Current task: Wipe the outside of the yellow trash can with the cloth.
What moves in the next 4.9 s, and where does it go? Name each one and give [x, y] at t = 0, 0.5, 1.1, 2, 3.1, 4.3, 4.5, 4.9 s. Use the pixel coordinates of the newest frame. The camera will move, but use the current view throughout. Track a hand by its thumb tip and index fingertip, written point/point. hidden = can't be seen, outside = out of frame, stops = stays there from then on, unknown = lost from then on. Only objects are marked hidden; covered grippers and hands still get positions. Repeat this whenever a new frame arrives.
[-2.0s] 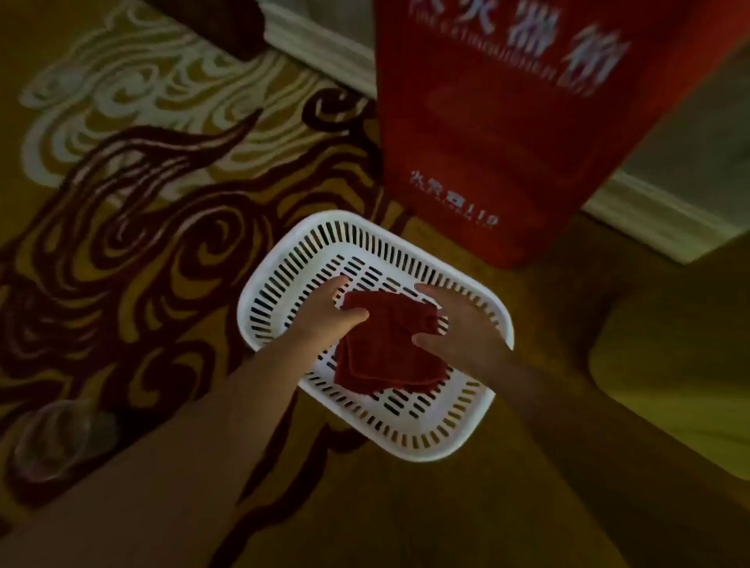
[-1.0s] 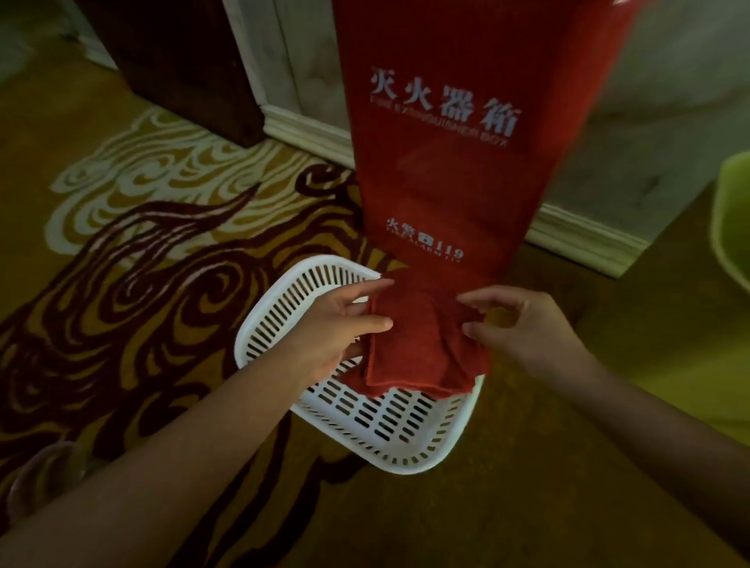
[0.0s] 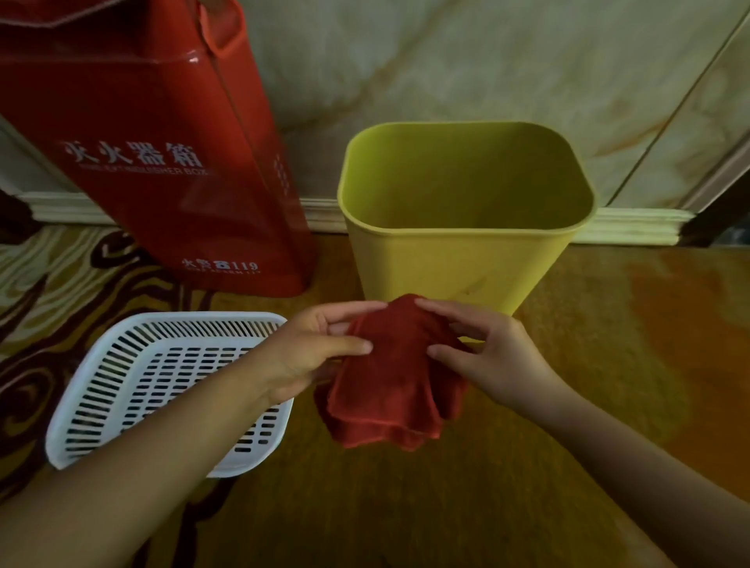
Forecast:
red cloth: [393, 372] [425, 369] [489, 380] [423, 228] [431, 216] [507, 262] [552, 202] [605, 296]
yellow trash can: [459, 223] [459, 223] [446, 226] [398, 288] [408, 281] [425, 260] [451, 261] [471, 231]
left hand: [372, 354]/[394, 311] [420, 240]/[442, 188] [446, 208]/[469, 203] [370, 170]/[380, 159] [369, 193]/[408, 148] [421, 167]/[415, 167] [534, 124]/[514, 127] [502, 167]/[470, 178]
right hand: [425, 350]/[412, 295] [439, 342]/[430, 304] [516, 359]/[508, 315] [443, 204]/[452, 163] [386, 216]/[409, 159] [471, 245]/[507, 194] [495, 207]/[544, 139] [613, 270]/[633, 250]

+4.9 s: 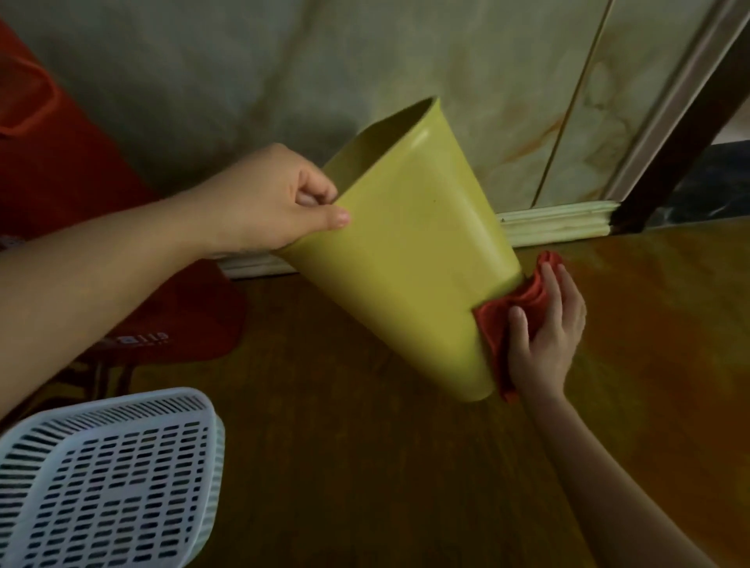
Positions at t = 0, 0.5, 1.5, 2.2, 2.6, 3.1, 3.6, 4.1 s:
red cloth: [519, 322] [430, 249] [378, 191] [429, 351] [309, 276] [462, 353] [358, 241] [446, 258]
yellow trash can: [404, 252] [366, 253] [344, 244] [305, 309] [333, 308] [362, 301] [348, 288] [332, 242]
left hand: [353, 217]/[315, 237] [344, 161]/[332, 175] [323, 178]/[333, 188] [206, 314]/[246, 278] [233, 307]/[279, 263] [327, 339]/[333, 318] [283, 249]/[265, 259] [262, 215]/[282, 207]
right hand: [517, 298]/[542, 266] [398, 238]/[418, 185] [329, 195]/[363, 129] [425, 331]/[439, 291] [252, 274]/[260, 203] [460, 317]/[471, 290] [300, 234]/[313, 162] [420, 240]/[432, 206]

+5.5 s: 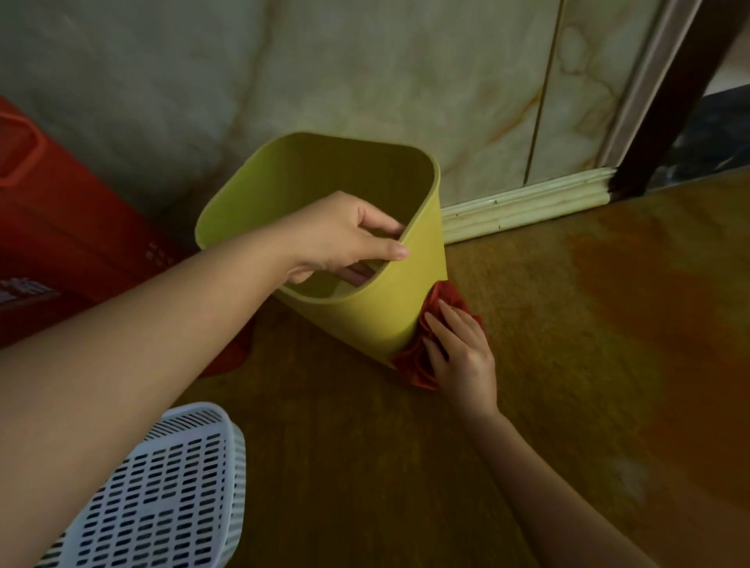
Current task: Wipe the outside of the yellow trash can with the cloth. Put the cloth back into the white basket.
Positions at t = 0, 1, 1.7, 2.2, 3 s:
red cloth: [434, 335] [347, 426] [183, 460] [61, 519] [133, 523]
left hand: [410, 255]/[417, 237] [357, 462]/[353, 403] [166, 455]/[172, 428] [26, 530]/[35, 508] [97, 530]/[103, 520]
right hand: [429, 341]/[431, 313] [354, 419]/[347, 396] [211, 409]/[180, 394] [104, 460]/[82, 461] [133, 503]/[132, 485]

